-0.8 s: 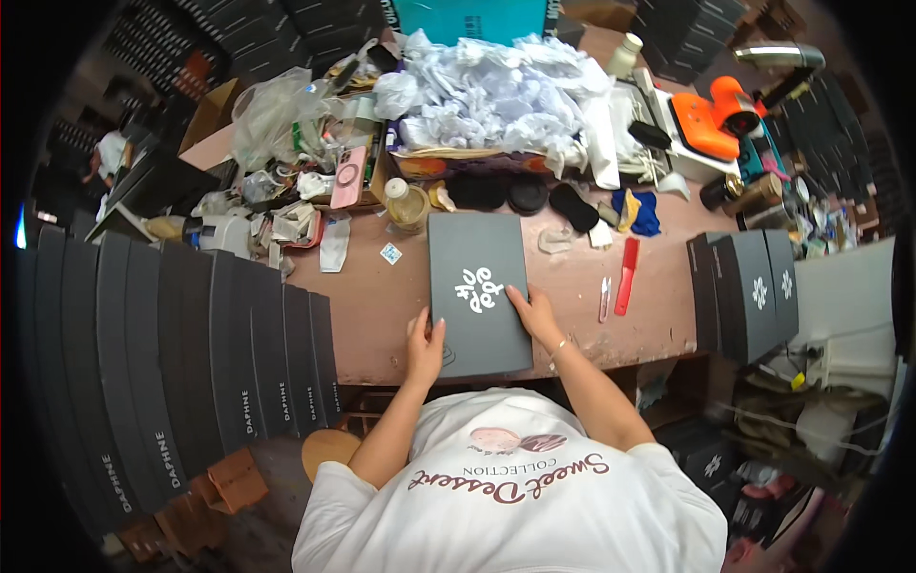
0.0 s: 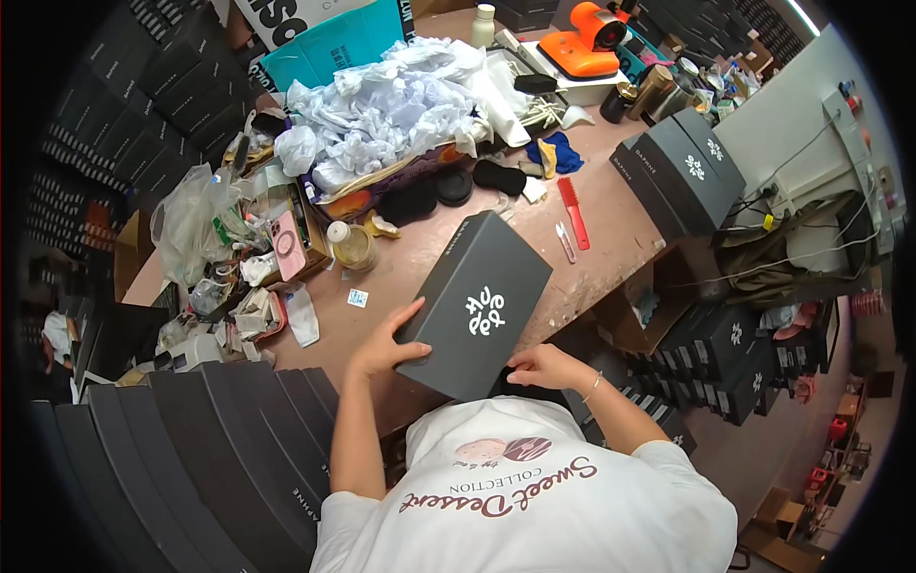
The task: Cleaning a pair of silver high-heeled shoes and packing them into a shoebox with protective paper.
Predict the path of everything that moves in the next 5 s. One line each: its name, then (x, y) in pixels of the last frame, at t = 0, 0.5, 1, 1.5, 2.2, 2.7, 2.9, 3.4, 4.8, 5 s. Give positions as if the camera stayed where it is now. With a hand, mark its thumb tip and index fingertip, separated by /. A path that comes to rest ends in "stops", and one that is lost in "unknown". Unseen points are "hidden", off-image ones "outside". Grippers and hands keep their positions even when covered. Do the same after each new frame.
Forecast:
dark grey shoebox with white logo: (477, 305) (462, 280) (490, 296) (471, 306) (455, 326) (454, 316) (456, 318) (454, 320) (451, 324) (457, 331)
small yellow cleaning cloth: (547, 156) (547, 156) (542, 149) (499, 226) (397, 307) (365, 226) (330, 223) (340, 214) (401, 305) (381, 305)
left hand: (427, 348)/(423, 300) (415, 287)/(420, 256) (468, 298)/(426, 281) (483, 355)/(490, 319) (500, 342)/(474, 326) (483, 328)/(464, 316) (484, 329)/(465, 317) (483, 329)/(465, 316) (488, 329)/(466, 316) (491, 327)/(470, 313)
right hand: (513, 378)/(511, 369) (494, 285)/(474, 251) (534, 163)/(535, 161) (510, 240)/(505, 238) (425, 303)/(405, 306) (386, 225)/(379, 225) (349, 229)/(329, 224) (357, 224)/(341, 202) (433, 302)/(409, 302) (407, 305)/(388, 303)

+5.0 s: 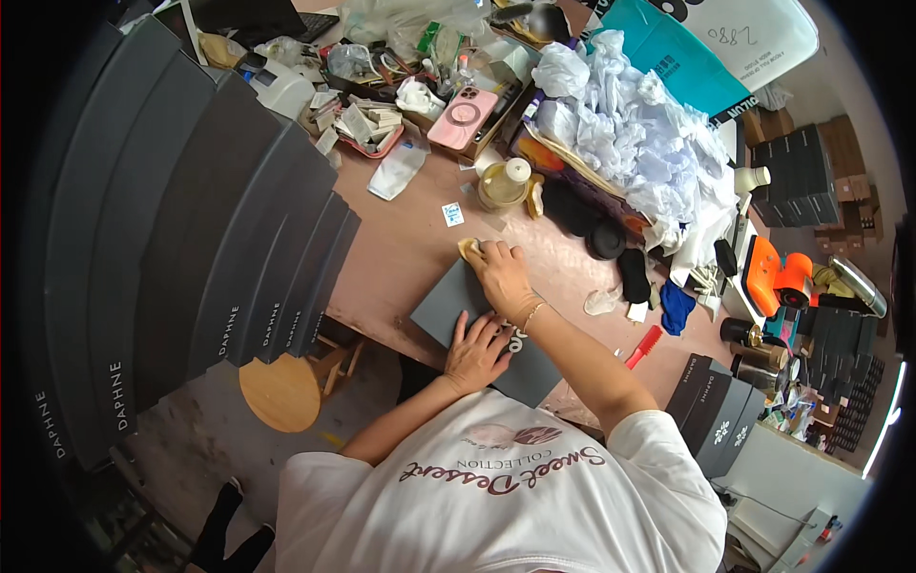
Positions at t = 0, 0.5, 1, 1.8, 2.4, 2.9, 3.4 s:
dark grey shoebox with white logo: (487, 329) (490, 321) (482, 310) (449, 310) stops
small yellow cleaning cloth: (469, 249) (493, 271) (486, 254) (477, 236) (473, 252) (473, 269) (483, 273)
left hand: (509, 358)/(511, 332) (510, 356)/(511, 332) (558, 379)/(570, 340) (508, 384)/(518, 358) (506, 378)/(512, 360) stops
right hand: (482, 270)/(473, 251) (505, 290)/(493, 269) (502, 272)/(484, 253) (493, 264)/(475, 236) (493, 274)/(469, 250) (491, 282)/(470, 264) (498, 292)/(481, 268)

